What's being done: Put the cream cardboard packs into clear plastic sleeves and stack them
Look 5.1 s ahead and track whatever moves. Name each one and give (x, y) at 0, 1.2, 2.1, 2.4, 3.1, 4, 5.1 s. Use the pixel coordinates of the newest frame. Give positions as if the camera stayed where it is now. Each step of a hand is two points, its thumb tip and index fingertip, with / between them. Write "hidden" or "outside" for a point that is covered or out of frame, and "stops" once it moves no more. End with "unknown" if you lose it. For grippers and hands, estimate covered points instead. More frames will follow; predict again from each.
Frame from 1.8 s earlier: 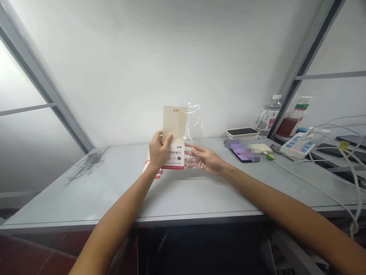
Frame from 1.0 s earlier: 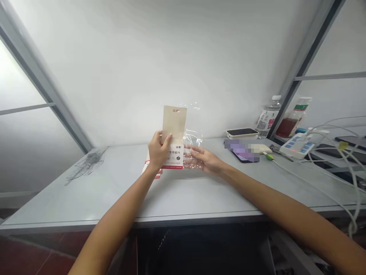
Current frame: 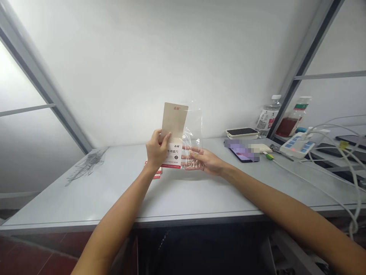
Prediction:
cream cardboard pack with red edge: (173, 136) (173, 138) (173, 135) (174, 137) (178, 142) (192, 146) (193, 148)
clear plastic sleeve: (192, 137) (194, 138) (195, 138) (195, 138) (190, 142) (193, 146) (193, 148)
left hand: (170, 135)/(167, 133) (169, 134)/(169, 132) (169, 133)/(168, 131) (171, 134)/(169, 133) (175, 137)/(173, 133) (185, 146)/(179, 148) (188, 147)/(183, 155)
right hand: (190, 153)/(182, 148) (191, 153)/(185, 141) (194, 154)/(185, 144) (192, 155)/(184, 146) (188, 156)/(182, 156) (193, 150)/(187, 151) (191, 154)/(186, 154)

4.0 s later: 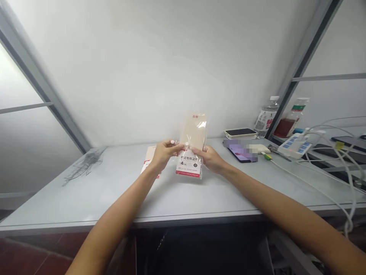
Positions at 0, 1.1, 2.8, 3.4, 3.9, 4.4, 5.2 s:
cream cardboard pack with red edge: (192, 146) (192, 148) (176, 167) stops
clear plastic sleeve: (193, 146) (192, 148) (176, 167) stops
cream cardboard pack with red edge: (149, 160) (149, 160) (151, 156) (170, 146) (183, 151) (177, 139) (178, 139)
clear plastic sleeve: hidden hidden (214, 157) (213, 154) (198, 141) (198, 136) (204, 138)
left hand: (184, 146)/(179, 148) (188, 147)/(182, 155) (157, 157)/(147, 155) (170, 142)/(169, 140) (179, 149)/(181, 143) (174, 138)/(173, 139) (174, 138)/(174, 137)
right hand: (192, 150)/(186, 151) (190, 153)/(185, 153) (213, 150)/(219, 154) (211, 141)/(209, 140) (204, 140)/(200, 129) (202, 139)/(200, 127) (203, 137)/(197, 129)

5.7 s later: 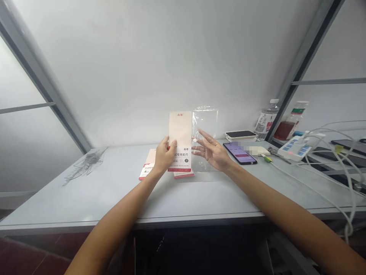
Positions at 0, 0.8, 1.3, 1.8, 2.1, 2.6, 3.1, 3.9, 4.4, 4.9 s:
cream cardboard pack with red edge: (180, 141) (183, 145) (186, 147) (192, 148) (196, 147) (194, 146) (191, 151) stops
clear plastic sleeve: (205, 140) (200, 146) (199, 147) (194, 148) (197, 147) (195, 145) (191, 150) stops
left hand: (177, 140)/(178, 137) (180, 142)/(179, 136) (183, 143)/(186, 143) (185, 146)/(184, 151) (187, 149)/(187, 153) (178, 138)/(184, 147) (187, 147)/(187, 157) (188, 151)/(188, 153) stops
right hand: (202, 140)/(198, 129) (197, 145)/(192, 138) (195, 147)/(189, 146) (194, 149)/(189, 151) (196, 149)/(190, 150) (194, 151)/(188, 150) (192, 156)/(185, 154) stops

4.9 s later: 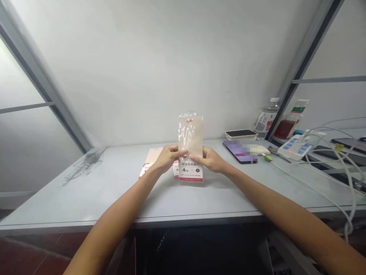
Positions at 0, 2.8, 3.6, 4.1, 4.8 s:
cream cardboard pack with red edge: (190, 149) (188, 165) stops
clear plastic sleeve: (191, 148) (188, 164) stops
cream cardboard pack with red edge: (150, 161) (152, 160) (154, 158) (169, 147) (186, 152)
left hand: (187, 150)/(187, 155) (152, 156)/(149, 155) (151, 153)/(151, 152) (169, 140)/(167, 140) (187, 142)/(183, 140)

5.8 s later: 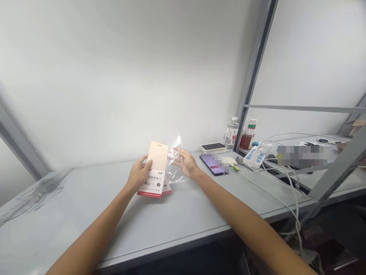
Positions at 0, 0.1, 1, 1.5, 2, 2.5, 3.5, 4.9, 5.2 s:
cream cardboard pack with red edge: (154, 169) (154, 169) (149, 163) (149, 161) (151, 164) (161, 164) (164, 169) (163, 171) (163, 172)
clear plastic sleeve: (177, 160) (177, 159) (170, 162) (167, 163) (164, 165) (167, 164) (163, 168) (163, 170) (164, 172)
left hand: (153, 160)/(152, 155) (153, 161)/(151, 156) (145, 158)/(143, 152) (145, 157)/(142, 150) (148, 158)/(146, 152) unknown
right hand: (178, 150)/(173, 148) (179, 149)/(174, 147) (171, 155)/(164, 154) (168, 158)/(161, 158) (162, 162)/(156, 163) (166, 158)/(164, 162) (162, 167)/(159, 168) (162, 166)/(160, 171) (162, 167)/(160, 172)

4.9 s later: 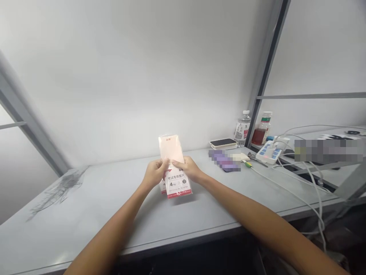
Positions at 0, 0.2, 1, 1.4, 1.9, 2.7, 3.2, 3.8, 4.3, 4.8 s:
cream cardboard pack with red edge: (174, 166) (174, 168) (169, 168) (167, 174) (168, 171) (174, 165) (168, 163) (175, 160) (164, 157) hidden
clear plastic sleeve: (174, 165) (174, 167) (169, 168) (167, 174) (168, 171) (174, 165) (168, 162) (175, 159) (181, 155) (200, 169)
left hand: (170, 160)/(167, 171) (170, 161)/(168, 171) (164, 160)/(159, 174) (156, 165)/(149, 176) (161, 172)/(158, 178) (166, 167)/(168, 172) (161, 160)/(163, 168) (163, 160)/(166, 161) (156, 154)/(156, 160) unknown
right hand: (172, 162)/(170, 167) (172, 162)/(170, 168) (172, 165)/(173, 168) (174, 169)/(181, 175) (173, 166)/(181, 173) (176, 169)/(178, 172) (172, 169)/(172, 172) (174, 158)/(171, 162) (179, 152)/(179, 159) (197, 165)/(201, 163)

